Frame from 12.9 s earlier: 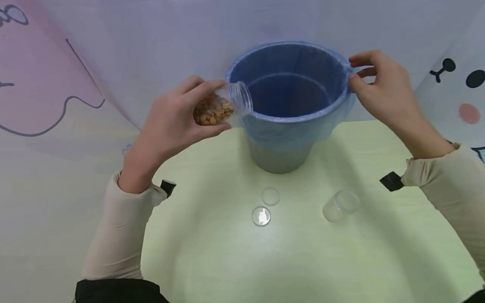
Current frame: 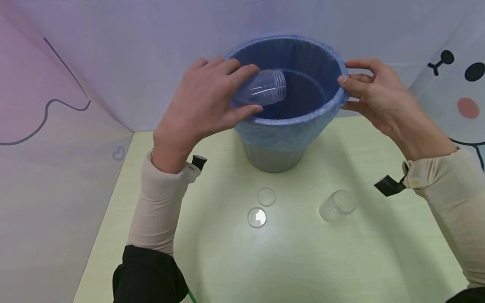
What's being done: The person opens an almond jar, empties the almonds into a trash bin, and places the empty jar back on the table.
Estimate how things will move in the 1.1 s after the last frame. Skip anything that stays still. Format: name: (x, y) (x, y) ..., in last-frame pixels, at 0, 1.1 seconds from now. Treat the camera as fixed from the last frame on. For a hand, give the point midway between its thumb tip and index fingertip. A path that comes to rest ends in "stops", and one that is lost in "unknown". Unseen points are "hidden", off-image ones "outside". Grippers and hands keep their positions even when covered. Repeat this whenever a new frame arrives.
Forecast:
clear plastic almond jar: (258, 88) (270, 89)
left hand: (256, 91) (268, 87)

